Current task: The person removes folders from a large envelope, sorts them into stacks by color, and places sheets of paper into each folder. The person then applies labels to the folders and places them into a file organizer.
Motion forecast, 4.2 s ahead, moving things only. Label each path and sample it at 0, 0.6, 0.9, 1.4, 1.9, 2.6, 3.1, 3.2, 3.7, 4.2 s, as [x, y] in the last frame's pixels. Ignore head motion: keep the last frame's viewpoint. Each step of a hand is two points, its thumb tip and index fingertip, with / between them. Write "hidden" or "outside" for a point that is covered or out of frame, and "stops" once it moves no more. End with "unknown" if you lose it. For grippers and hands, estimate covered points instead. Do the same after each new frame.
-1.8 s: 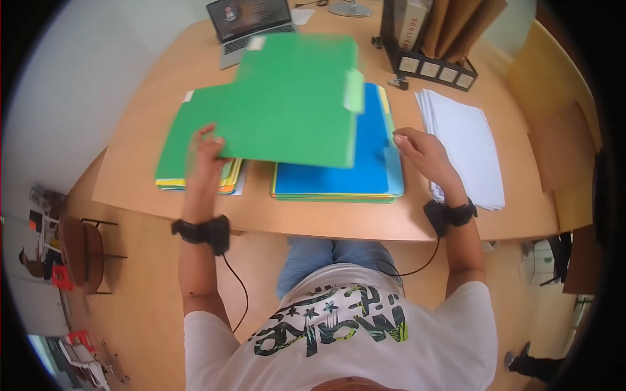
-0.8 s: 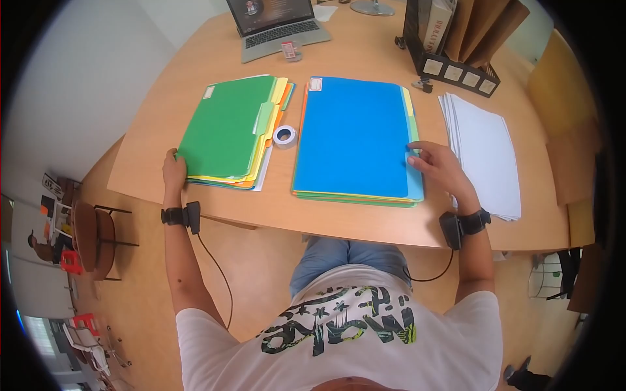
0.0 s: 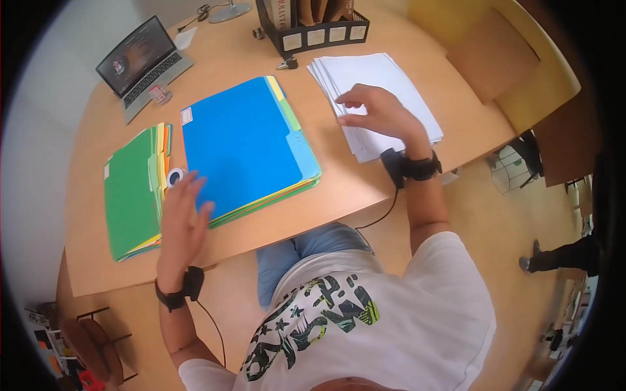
blue folder: [245, 147] [237, 142] [238, 142] [237, 148] [209, 157] [171, 164] [167, 161] stops
white paper sheet: [377, 83] [377, 83] [377, 83] [378, 102] [375, 89] [238, 136] [239, 135] [243, 148] stops
small black stapler: [288, 65] [288, 65] [288, 65] [288, 65] [288, 65] [288, 65] [288, 65] [288, 65] [253, 61] [212, 61]
left hand: [206, 205]/[201, 179] [246, 198]/[241, 181] [234, 194]/[237, 179] [192, 201]/[191, 185] [187, 213]/[185, 204] [193, 212]/[193, 208] [190, 205]/[190, 204] [187, 205]/[189, 205] [194, 207]/[190, 203] [195, 208]/[194, 205]
right hand: [343, 123]/[343, 102] [390, 157]/[385, 127] [387, 157]/[383, 129] [382, 157]/[378, 131] [402, 88]/[392, 98] [210, 200]/[212, 191] [226, 216]/[214, 181] [230, 164]/[227, 138] [288, 66]/[287, 65] [208, 56]/[210, 58]

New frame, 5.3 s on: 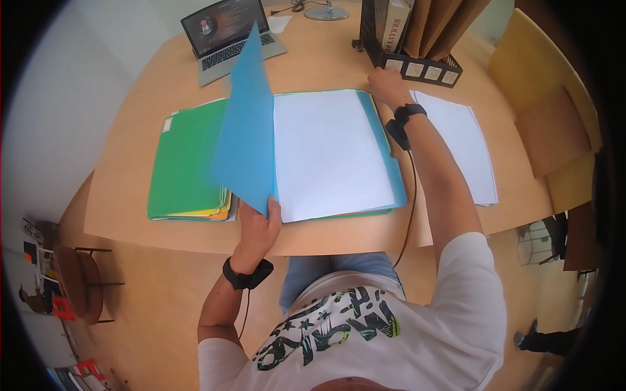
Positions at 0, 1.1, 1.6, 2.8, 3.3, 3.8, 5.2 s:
blue folder: [259, 147] [335, 151] [331, 167] [331, 167] [331, 167] [344, 160] [186, 167]
left hand: [272, 200]/[271, 192] [305, 208]/[288, 178] [278, 183]/[263, 153] [254, 178]/[249, 152] [304, 210]/[284, 174] [300, 193]/[270, 167] [148, 185]/[147, 177]
right hand: [374, 86]/[376, 83] [364, 163]/[357, 146] [349, 165]/[341, 147] [295, 106]/[286, 104] [294, 118]/[290, 114] [358, 150]/[357, 119] [361, 148]/[361, 130]

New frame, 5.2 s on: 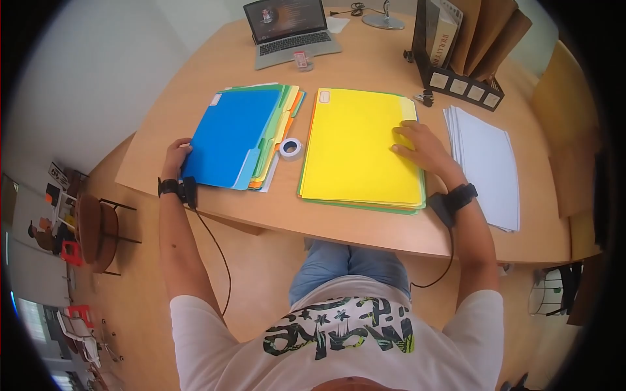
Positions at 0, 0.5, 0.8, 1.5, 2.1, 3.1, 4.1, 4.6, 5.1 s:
blue folder: [231, 137] [240, 131] [250, 126] stops
yellow folder: [362, 147] [362, 147] [362, 147] [362, 147] [363, 153] [343, 144] [295, 126] [321, 133] [308, 123]
white paper sheet: [487, 164] [487, 164] [487, 164] [487, 164] [487, 164] [480, 125] [364, 140] [375, 151] [375, 151]
left hand: [190, 147]/[191, 140] [197, 143]/[197, 136] [195, 132]/[189, 125] [355, 201]/[351, 172] [337, 173]/[338, 167] [308, 168]/[310, 156] [299, 181]/[296, 164] [326, 177]/[325, 164] [316, 174]/[316, 166]
right hand: [397, 148]/[399, 132] [396, 148]/[399, 131] [397, 148]/[399, 132] [455, 172]/[460, 142] [471, 226]/[477, 197] [491, 139]/[484, 130] [323, 197]/[320, 177] [406, 126]/[412, 125] [429, 100]/[431, 94]

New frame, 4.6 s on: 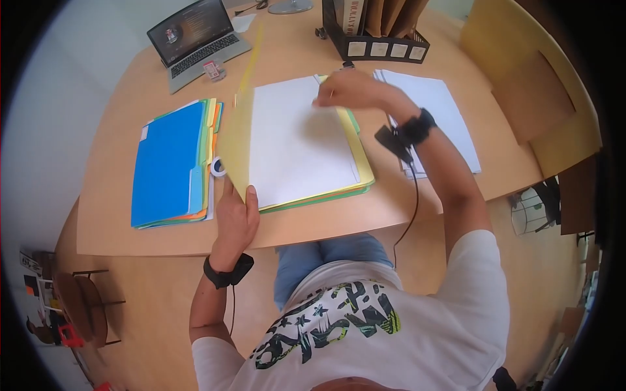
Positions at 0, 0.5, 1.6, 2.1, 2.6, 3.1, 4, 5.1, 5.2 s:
yellow folder: [240, 142] [223, 137] [217, 140] [248, 132] [299, 132] [299, 139] [297, 150] stops
small black stapler: [347, 65] hidden [275, 53] [315, 61] [351, 71] stops
white label roll: [218, 167] [218, 167] [218, 167] [218, 167] [218, 167] [218, 167] [245, 136] [223, 164] [221, 166]
left hand: [252, 188]/[247, 174] [241, 188]/[240, 178] [235, 188]/[236, 181] [247, 195]/[243, 168] [280, 205]/[268, 172] [281, 207]/[268, 177] [252, 148]/[242, 121] [226, 172]/[219, 148] [231, 163]/[223, 138]
right hand: [320, 106]/[328, 102] [344, 71]/[345, 64] [273, 51]/[275, 48] [336, 68]/[339, 62] [325, 103]/[328, 83] [330, 116]/[332, 102] [245, 125]/[243, 113] [265, 112]/[252, 103] [264, 111]/[252, 102]

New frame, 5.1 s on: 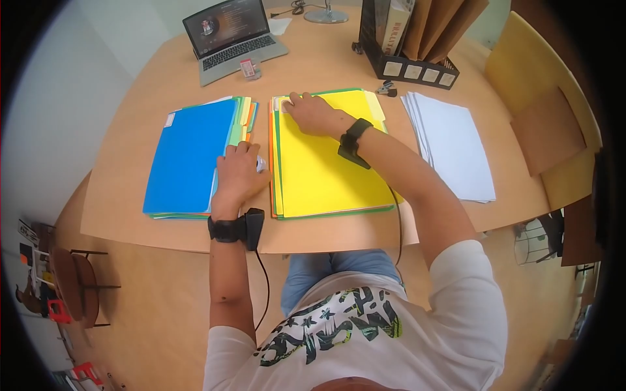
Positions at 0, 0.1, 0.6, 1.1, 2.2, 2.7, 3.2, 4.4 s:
yellow folder: [331, 161] [331, 161] [331, 161] [353, 141] [187, 161] [197, 155] [211, 142] [211, 142]
left hand: [261, 172]/[256, 148] [269, 164]/[263, 137] [313, 214]/[310, 190] [310, 201]/[314, 187] [149, 194]/[151, 187] [151, 190]/[143, 176] [333, 212]/[333, 178] [320, 195]/[325, 187]
right hand: [303, 118]/[292, 107] [303, 117]/[292, 106] [326, 129]/[319, 118] [389, 112]/[377, 120] [370, 136]/[361, 136] [370, 136]/[361, 137] [433, 150]/[428, 134] [466, 181]/[465, 191]

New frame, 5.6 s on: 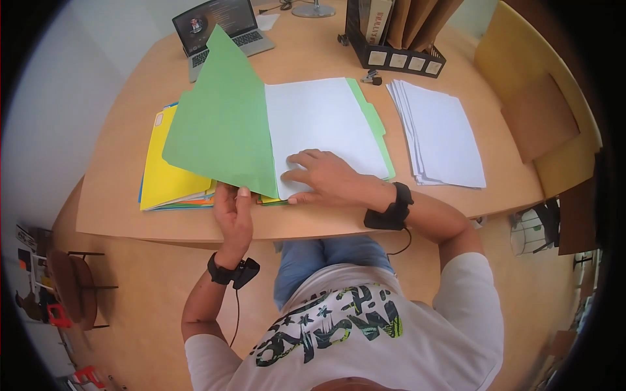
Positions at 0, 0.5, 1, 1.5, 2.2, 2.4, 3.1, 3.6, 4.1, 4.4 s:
green folder: [245, 127] [245, 124] [260, 120] [270, 120] [234, 131] [238, 128] [244, 129] [251, 124] [315, 115] [326, 129]
small black stapler: [371, 78] [371, 78] [371, 78] [368, 79] [287, 58] [276, 68] [365, 74] [373, 79] [373, 79] hidden
left hand: [244, 186]/[242, 171] [264, 180]/[263, 172] [278, 183]/[278, 163] [273, 186]/[274, 159] [258, 185]/[262, 188] [257, 186]/[261, 184] [257, 186]/[261, 178] [263, 181]/[265, 162] [279, 191]/[280, 158] [293, 194]/[287, 164]
right hand: [294, 199]/[289, 177] [297, 204]/[289, 177] [346, 161]/[340, 140] [372, 80]/[371, 76] [284, 53]/[284, 59] [272, 63]/[272, 70] [370, 74]/[368, 71] [313, 139]/[303, 112] [337, 97]/[333, 85] [369, 68]/[363, 74]

